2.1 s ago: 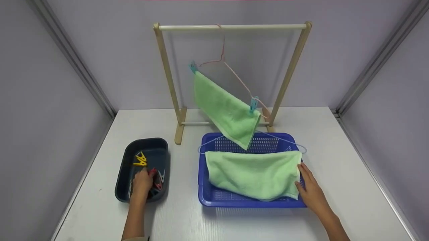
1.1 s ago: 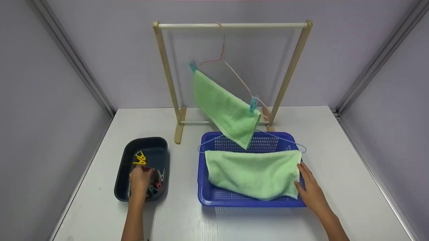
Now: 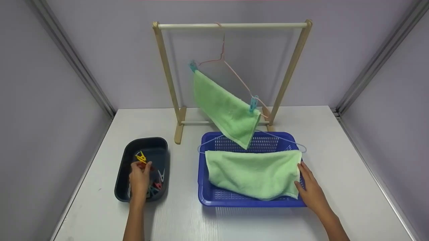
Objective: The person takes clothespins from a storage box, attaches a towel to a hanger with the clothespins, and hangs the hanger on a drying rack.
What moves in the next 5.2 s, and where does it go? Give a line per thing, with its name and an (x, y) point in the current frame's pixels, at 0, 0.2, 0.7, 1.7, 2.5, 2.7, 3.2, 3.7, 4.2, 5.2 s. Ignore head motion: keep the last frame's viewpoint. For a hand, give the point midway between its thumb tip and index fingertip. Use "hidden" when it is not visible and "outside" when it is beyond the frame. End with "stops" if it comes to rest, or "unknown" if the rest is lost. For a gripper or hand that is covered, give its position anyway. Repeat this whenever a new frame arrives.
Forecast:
blue wire hanger: (257, 131) (257, 131) (257, 131) (258, 131) (258, 131) (258, 131) (259, 130) (260, 128) (268, 126) (282, 132)
right hand: (296, 173) (296, 173) (302, 163) (305, 148) (304, 148) (305, 147) (296, 142) (296, 142) (305, 146) (325, 163)

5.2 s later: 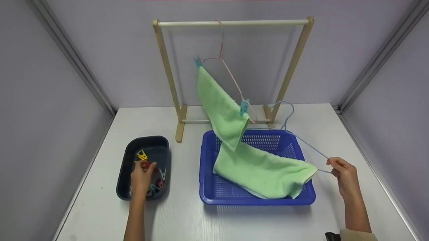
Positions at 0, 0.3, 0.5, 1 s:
blue wire hanger: (283, 130) (286, 136) (284, 144) hidden
right hand: (327, 161) (333, 164) (334, 167) unknown

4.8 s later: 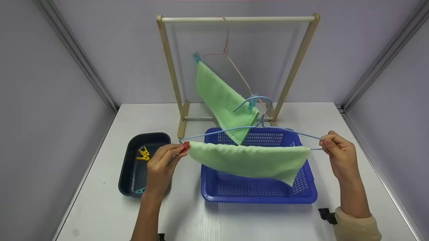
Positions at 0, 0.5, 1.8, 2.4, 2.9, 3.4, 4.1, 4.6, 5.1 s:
blue wire hanger: (260, 127) (257, 140) (263, 123) stops
left hand: (183, 151) (187, 152) (172, 150) (163, 150) (154, 150) (154, 156) (156, 178) stops

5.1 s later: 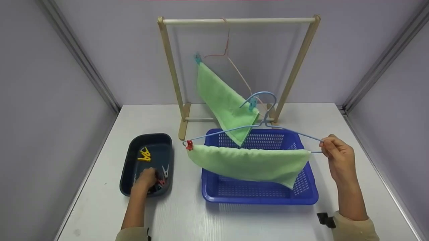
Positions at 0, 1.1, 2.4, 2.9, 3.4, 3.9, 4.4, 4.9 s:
red clothespin: (161, 181) (162, 177) (156, 162) (156, 155) (161, 148) (169, 151) (181, 154) (181, 148)
left hand: (156, 179) (157, 175) (154, 157) (150, 148) (157, 144) (166, 148) (177, 151) (176, 149)

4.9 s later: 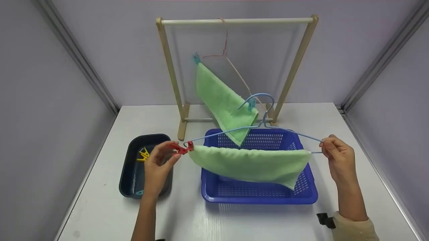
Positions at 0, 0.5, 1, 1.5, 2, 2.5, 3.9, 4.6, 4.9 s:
red clothespin: (180, 149) (186, 154) (192, 157) (200, 159) (204, 159) (210, 158) (223, 159) (228, 159) (231, 159)
left hand: (176, 150) (181, 153) (187, 156) (196, 159) (200, 159) (207, 159) (222, 158) (226, 158) (228, 158)

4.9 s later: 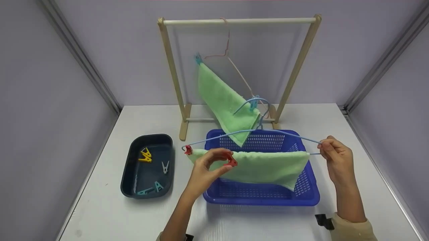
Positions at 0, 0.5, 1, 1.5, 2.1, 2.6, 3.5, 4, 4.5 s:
red clothespin: (232, 161) (235, 161) (237, 161) (239, 161) (239, 161) (240, 161) (245, 162) (249, 163) (251, 163)
left hand: (229, 160) (232, 160) (235, 160) (236, 160) (236, 159) (237, 160) (244, 161) (248, 162) (250, 163)

